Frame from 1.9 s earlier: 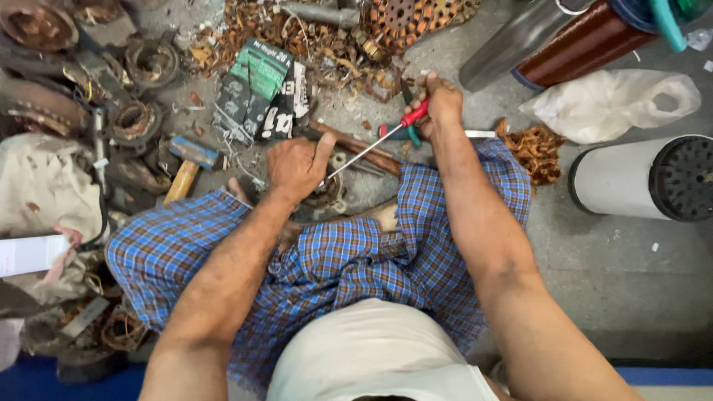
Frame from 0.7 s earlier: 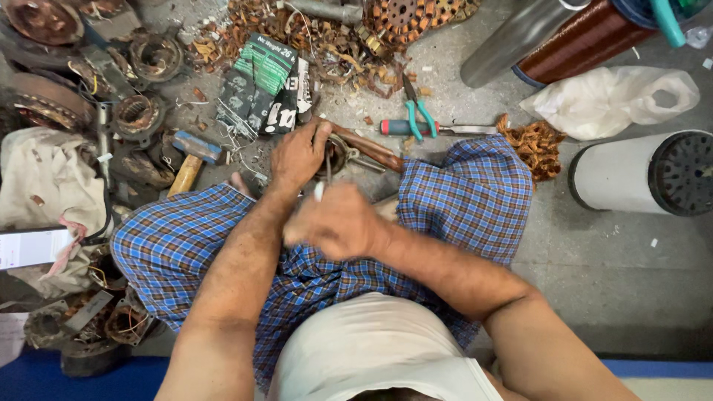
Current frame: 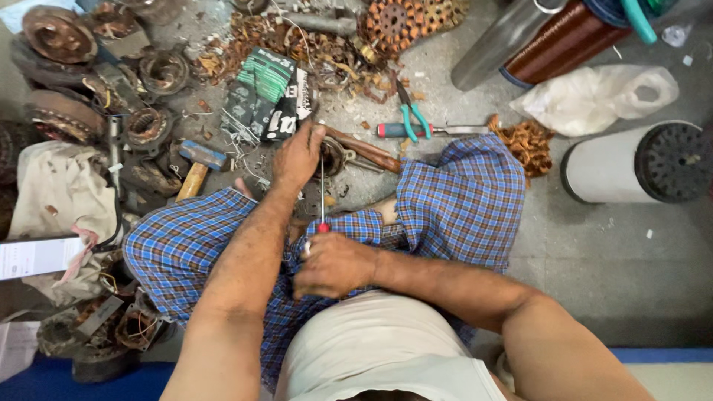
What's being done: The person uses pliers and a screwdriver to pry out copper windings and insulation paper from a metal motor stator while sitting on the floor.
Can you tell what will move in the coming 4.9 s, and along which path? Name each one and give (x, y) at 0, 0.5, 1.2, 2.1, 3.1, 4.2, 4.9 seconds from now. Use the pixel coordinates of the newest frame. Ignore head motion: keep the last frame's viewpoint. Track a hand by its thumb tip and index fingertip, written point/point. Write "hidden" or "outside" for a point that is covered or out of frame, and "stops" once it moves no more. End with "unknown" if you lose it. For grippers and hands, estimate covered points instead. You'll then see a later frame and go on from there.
red-handled long screwdriver: (323, 214) (402, 106) (412, 99) (421, 102) (405, 113) hidden (402, 142)
round metal motor stator with copper windings: (328, 156) (338, 177) (360, 156) (337, 154) (338, 166) (337, 151) (334, 159)
left hand: (320, 130)/(311, 122) (350, 143)/(348, 147) (342, 116)/(355, 125) (336, 126)/(327, 130) (346, 147)/(327, 133) (331, 130)/(326, 134) (324, 127)/(324, 144)
right hand: (304, 296)/(304, 293) (454, 5)/(433, 18) (419, 72)/(413, 69) (517, 14)/(490, 14) (451, 35)/(444, 40) (324, 225)/(317, 214) (480, 93)/(460, 85)

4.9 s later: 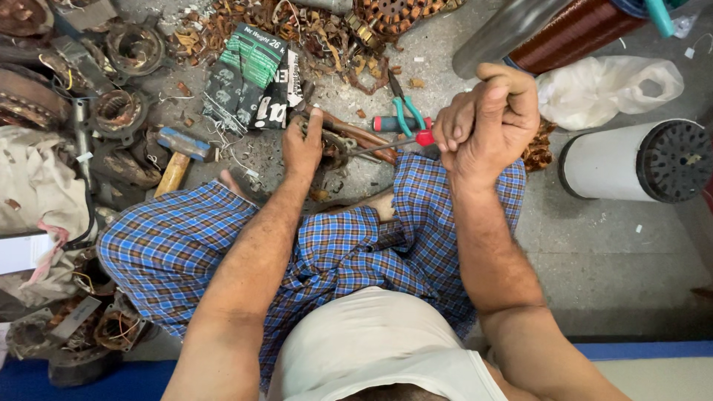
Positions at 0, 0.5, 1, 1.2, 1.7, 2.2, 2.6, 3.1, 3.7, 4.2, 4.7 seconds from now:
red-handled long screwdriver: (410, 140) (415, 138) (417, 150) (418, 155) (415, 133) (419, 150) (400, 175) (391, 209) hidden hidden (336, 175)
round metal motor stator with copper windings: (326, 147) (326, 149) (327, 150) (332, 150) (338, 150) (332, 155) (329, 152) (331, 159) (316, 135) (315, 129) (302, 117)
left hand: (316, 112)/(316, 130) (320, 114)/(322, 128) (325, 121)/(324, 130) (325, 115)/(320, 122) (334, 126)/(331, 129) (338, 143)/(312, 120) (336, 146)/(307, 125) (339, 151)/(324, 135) (323, 139)/(308, 118) (317, 120)/(305, 119) (306, 108)/(293, 103)
right hand: (501, 90)/(478, 79) (481, 98)/(466, 93) (440, 160)/(434, 146) (439, 159)/(432, 149) (432, 134)/(457, 125) (434, 157)/(429, 143) (420, 191)/(406, 168) (408, 222)/(403, 199) (354, 162)/(351, 155) (367, 157)/(369, 159) (344, 205)/(340, 170)

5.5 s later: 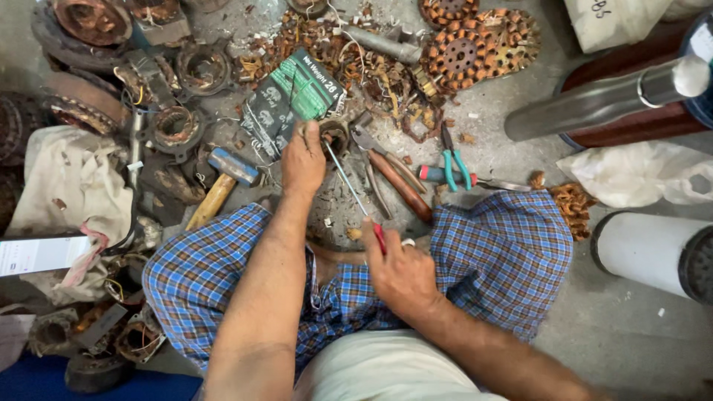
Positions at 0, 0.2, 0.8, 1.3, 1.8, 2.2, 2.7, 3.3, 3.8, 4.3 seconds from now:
red-handled long screwdriver: (362, 208) (374, 208) (454, 212) (444, 190) (450, 206) (414, 239) (387, 232) (420, 207) (415, 209) (459, 213)
round metal motor stator with copper windings: (329, 136) (334, 134) (358, 182) (341, 162) (336, 186) (334, 192) (341, 190) (335, 173) (334, 179) (344, 183)
left hand: (311, 121)/(313, 124) (327, 118)/(316, 114) (370, 160)/(355, 159) (311, 127)/(318, 135) (310, 160)/(321, 176) (326, 168)/(329, 175) (338, 167)/(323, 178) (328, 148)/(320, 153) (322, 146)/(317, 153) (331, 146)/(331, 155)
right hand: (379, 253)/(370, 222) (389, 244)/(378, 223) (472, 227)/(482, 211) (465, 204)/(470, 191) (451, 220)/(457, 199) (434, 258)/(428, 242) (401, 250)/(395, 226) (434, 224)/(432, 209) (429, 222)/(432, 208) (485, 232)/(485, 211)

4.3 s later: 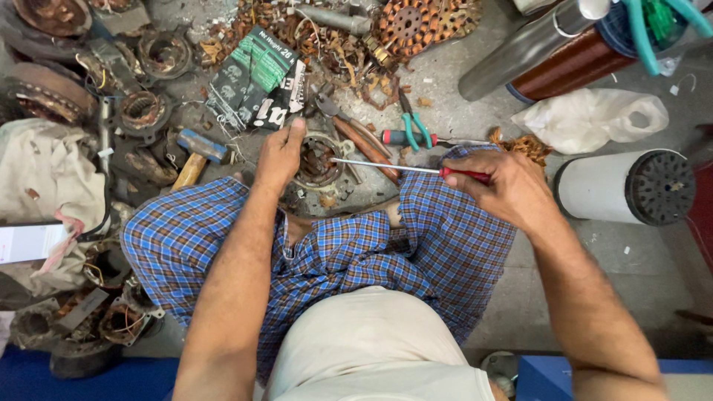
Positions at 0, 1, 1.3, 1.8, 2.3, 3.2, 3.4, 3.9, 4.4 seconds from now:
red-handled long screwdriver: (421, 170) (420, 177) (402, 165) (386, 162) (384, 149) (405, 155) (413, 158) (394, 154) (362, 137)
round metal motor stator with copper windings: (316, 160) (324, 177) (323, 171) (319, 171) (322, 172) (324, 150) (322, 146) (320, 159) (321, 136)
left hand: (298, 123)/(302, 135) (302, 134)/(315, 143) (313, 133)/(311, 145) (316, 136)/(309, 147) (318, 138)/(307, 144) (323, 122)/(315, 122) (326, 121)/(317, 123) (328, 122)/(323, 134) (308, 93)/(317, 117)
right hand: (447, 185)/(446, 165) (445, 197)/(470, 178) (428, 169)/(440, 162) (408, 171)/(418, 143) (406, 144)/(409, 118) (439, 163)/(434, 149) (450, 161)/(447, 148) (417, 144)/(424, 139) (366, 129)/(379, 124)

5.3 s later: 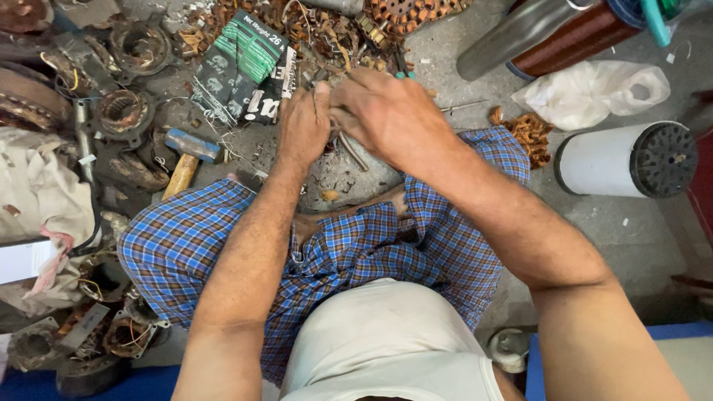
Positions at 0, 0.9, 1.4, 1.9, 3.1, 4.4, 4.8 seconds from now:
red-handled long screwdriver: hidden (332, 175) (377, 138) hidden (339, 176) (383, 100) (326, 72)
round metal motor stator with copper windings: (330, 128) (314, 107) (323, 111) (329, 104) (322, 109) (324, 105) (314, 114)
left hand: (322, 86)/(332, 110) (318, 69)/(311, 87) (311, 63)/(321, 95) (318, 68)/(327, 100) (335, 79)/(317, 77) (343, 98)/(338, 87) (329, 93)/(322, 88)
right hand: (332, 117)/(345, 102) (336, 203)/(353, 185) (394, 156)/(387, 136) (346, 100)/(351, 83) (302, 175)/(343, 179) (353, 78)/(367, 121) (293, 55)/(311, 74)

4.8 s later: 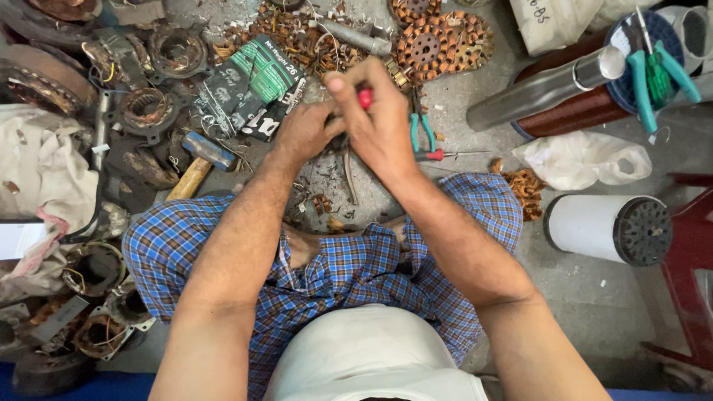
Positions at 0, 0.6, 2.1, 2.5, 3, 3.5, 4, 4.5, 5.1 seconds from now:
red-handled long screwdriver: (363, 101) (349, 218) (339, 146) (330, 139) (358, 157) (350, 245) (358, 167) (378, 134) (391, 156)
round metal motor stator with copper windings: (334, 136) (327, 135) (313, 152) (310, 161) (315, 162) (319, 159) (320, 155) (326, 159) (339, 170)
left hand: (353, 119)/(345, 113) (342, 114)/(327, 118) (330, 146)/(315, 139) (331, 140)/(317, 148) (338, 137)/(315, 141) (344, 150)/(321, 139) (334, 149)/(320, 138) (344, 155)/(337, 137) (356, 136)/(343, 141)
right hand: (337, 83)/(347, 101) (325, 271)/(359, 269) (349, 101)/(345, 123) (308, 111)/(318, 140) (338, 130)/(343, 159) (339, 270)/(348, 274) (363, 138)/(366, 163) (384, 86)/(376, 104) (381, 132)/(382, 157)

